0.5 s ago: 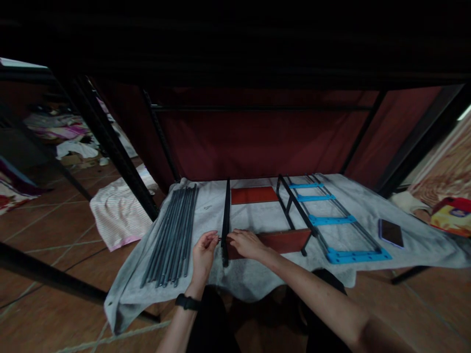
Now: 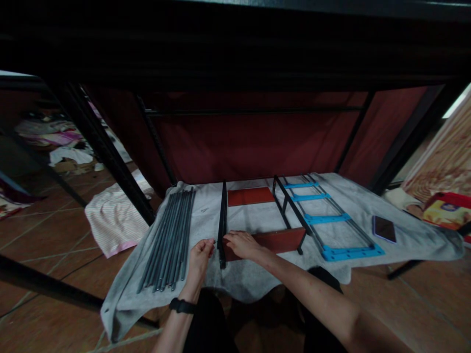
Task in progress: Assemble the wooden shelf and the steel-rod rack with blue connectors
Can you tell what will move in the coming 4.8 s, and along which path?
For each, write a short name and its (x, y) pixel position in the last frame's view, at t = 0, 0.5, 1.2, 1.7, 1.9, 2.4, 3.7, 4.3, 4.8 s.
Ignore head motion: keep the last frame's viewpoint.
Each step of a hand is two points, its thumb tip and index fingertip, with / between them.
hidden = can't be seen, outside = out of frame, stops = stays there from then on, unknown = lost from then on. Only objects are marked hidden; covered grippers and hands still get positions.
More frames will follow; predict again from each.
wide red-brown wooden board: (265, 243) (265, 243) (265, 244) (265, 244) (265, 244) (265, 244) (275, 239) (270, 240) (270, 237)
small black screw: hidden hidden hidden hidden hidden hidden (302, 265) (320, 229) (310, 222)
right hand: (229, 244)/(223, 242) (229, 244)/(224, 243) (229, 244)/(224, 242) (233, 247)/(226, 240) (237, 248)/(229, 238) (263, 257)/(251, 244) (308, 265)/(299, 273) (324, 232)/(317, 230) (316, 225)/(309, 224)

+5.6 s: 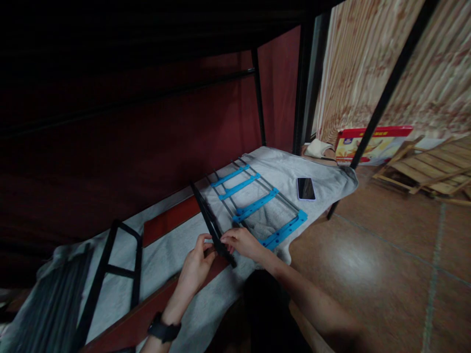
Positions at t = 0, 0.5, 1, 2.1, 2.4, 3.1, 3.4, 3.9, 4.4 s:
left hand: (214, 253)/(215, 240) (214, 253)/(216, 249) (214, 255)/(218, 252) (212, 256)/(215, 238) (212, 257)/(218, 252) stops

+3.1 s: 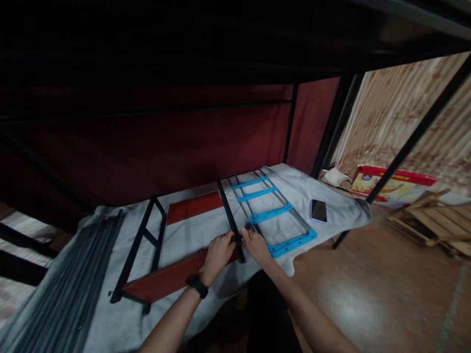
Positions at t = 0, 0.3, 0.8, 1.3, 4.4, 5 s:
left hand: (233, 243)/(236, 241) (233, 242)/(235, 241) (232, 243)/(235, 242) (233, 243)/(236, 241) (107, 297)/(112, 300) (110, 295)/(111, 300)

